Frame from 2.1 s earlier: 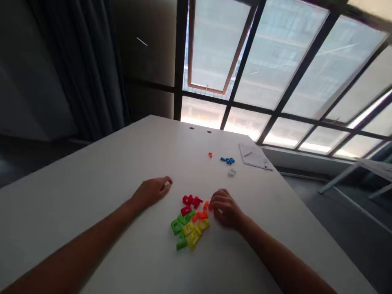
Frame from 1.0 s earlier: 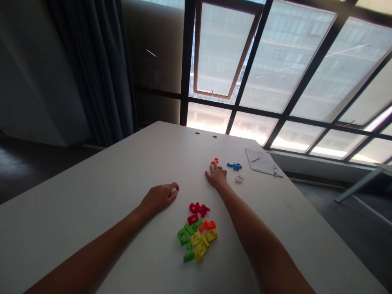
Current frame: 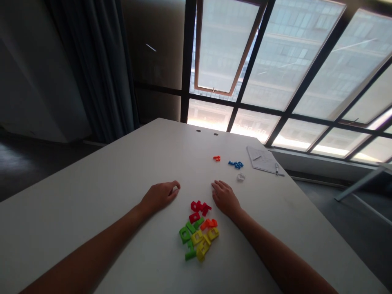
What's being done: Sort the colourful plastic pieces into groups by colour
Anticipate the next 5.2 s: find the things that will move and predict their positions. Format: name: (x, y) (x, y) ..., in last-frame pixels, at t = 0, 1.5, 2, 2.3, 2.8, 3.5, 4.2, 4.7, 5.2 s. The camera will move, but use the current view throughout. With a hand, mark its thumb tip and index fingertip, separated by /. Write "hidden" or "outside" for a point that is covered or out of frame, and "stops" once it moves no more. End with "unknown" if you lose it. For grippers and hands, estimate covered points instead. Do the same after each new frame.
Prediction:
orange plastic piece: (213, 223) (221, 213) (216, 180) (211, 165) (214, 159) stops
orange plastic piece: (205, 224) (205, 224) (205, 224) (205, 224) (205, 224) (205, 224) (213, 214) (220, 196) (220, 186)
right hand: (214, 192)/(211, 184) (224, 218)/(217, 215) (213, 191)/(215, 181) (208, 172)/(212, 165) (210, 165)/(215, 160) (214, 195)/(212, 187) (216, 221)/(211, 217) (222, 208)/(217, 205) (218, 197)/(217, 190)

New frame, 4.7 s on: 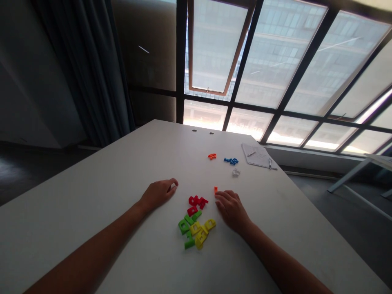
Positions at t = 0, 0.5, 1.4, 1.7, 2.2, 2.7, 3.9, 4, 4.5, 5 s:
orange plastic piece: (216, 190) (217, 181) (211, 158) (211, 158) (212, 158) hidden hidden hidden hidden hidden
small red plastic piece: (203, 203) (203, 203) (203, 203) (203, 203) (203, 203) (203, 203) (203, 203) (204, 199) (206, 199) (214, 204)
right hand: (218, 201)/(214, 198) (215, 191)/(214, 185) (204, 165)/(208, 158) (204, 165)/(208, 158) (206, 169)/(207, 166) (215, 202)/(210, 193) (212, 217)/(205, 207) (212, 216)/(205, 204) (212, 206)/(207, 196) (217, 205)/(213, 199)

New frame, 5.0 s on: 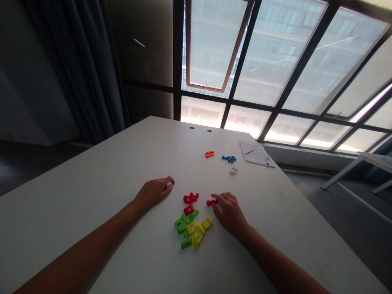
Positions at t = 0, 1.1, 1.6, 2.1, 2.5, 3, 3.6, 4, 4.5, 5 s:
small red plastic piece: (211, 203) (207, 192) (197, 165) (197, 151) stops
narrow red plastic piece: (195, 198) (195, 198) (195, 198) (195, 198) (195, 198) (195, 198) (196, 190) (199, 185) (191, 165) (191, 154)
right hand: (214, 204)/(211, 198) (213, 202)/(208, 194) (198, 174)/(200, 165) (197, 157)/(199, 152) (196, 160)/(198, 153) (202, 190)/(197, 189) (200, 194)/(196, 192) (196, 197)/(193, 187) (190, 177)/(190, 168) (188, 162)/(191, 155)

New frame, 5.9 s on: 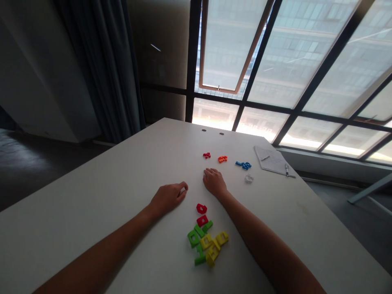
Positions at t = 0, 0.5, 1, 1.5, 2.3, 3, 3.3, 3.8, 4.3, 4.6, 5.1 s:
rounded red plastic piece: (202, 209) (202, 209) (204, 187) (203, 165) (204, 159) (204, 159) (204, 159) (204, 159) hidden hidden hidden
square red plastic piece: (202, 220) (202, 220) (202, 220) (202, 220) (202, 220) (201, 207) (212, 187) (211, 162) (209, 159) (209, 159) hidden
right hand: (205, 175)/(203, 172) (210, 199)/(203, 198) (210, 194)/(202, 188) (200, 176)/(201, 165) (202, 171)/(198, 169) (211, 212)/(201, 207) (219, 191)/(211, 187) (206, 169)/(209, 161) (211, 168)/(210, 161) (215, 194)/(210, 188) (230, 231)/(222, 232)

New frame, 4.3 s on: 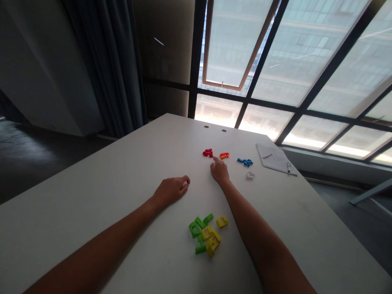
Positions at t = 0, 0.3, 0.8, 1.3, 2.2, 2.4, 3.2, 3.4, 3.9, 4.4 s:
yellow plastic piece: (222, 221) (222, 221) (225, 224) (225, 209) (227, 169) (227, 166) stops
green plastic piece: (208, 219) (208, 219) (208, 219) (208, 219) (208, 219) (208, 219) (208, 219) (207, 218) (221, 190) (223, 186)
right hand: (213, 164)/(212, 157) (216, 188)/(211, 183) (230, 224)/(222, 225) (229, 217)/(220, 213) (220, 178)/(226, 167) (218, 174)/(226, 164) (225, 217)/(215, 209) (222, 225)/(208, 222) (227, 208)/(220, 194) (225, 207)/(221, 190)

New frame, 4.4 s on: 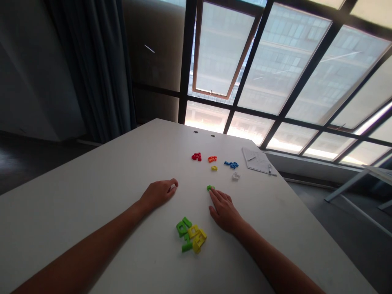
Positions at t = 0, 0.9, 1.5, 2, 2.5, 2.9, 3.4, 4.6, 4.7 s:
green plastic piece: (210, 188) (202, 177) (191, 167) stops
green plastic piece: (187, 222) (187, 222) (187, 222) (187, 222) (187, 216) (203, 196) (198, 190) (192, 173) (192, 173)
right hand: (211, 207)/(208, 191) (199, 193)/(200, 181) (190, 178)/(191, 167) (201, 216)/(194, 210) (195, 235)/(187, 223) (204, 207)/(201, 200) (200, 210)/(196, 195) (197, 176)/(193, 176) (198, 177)/(194, 175)

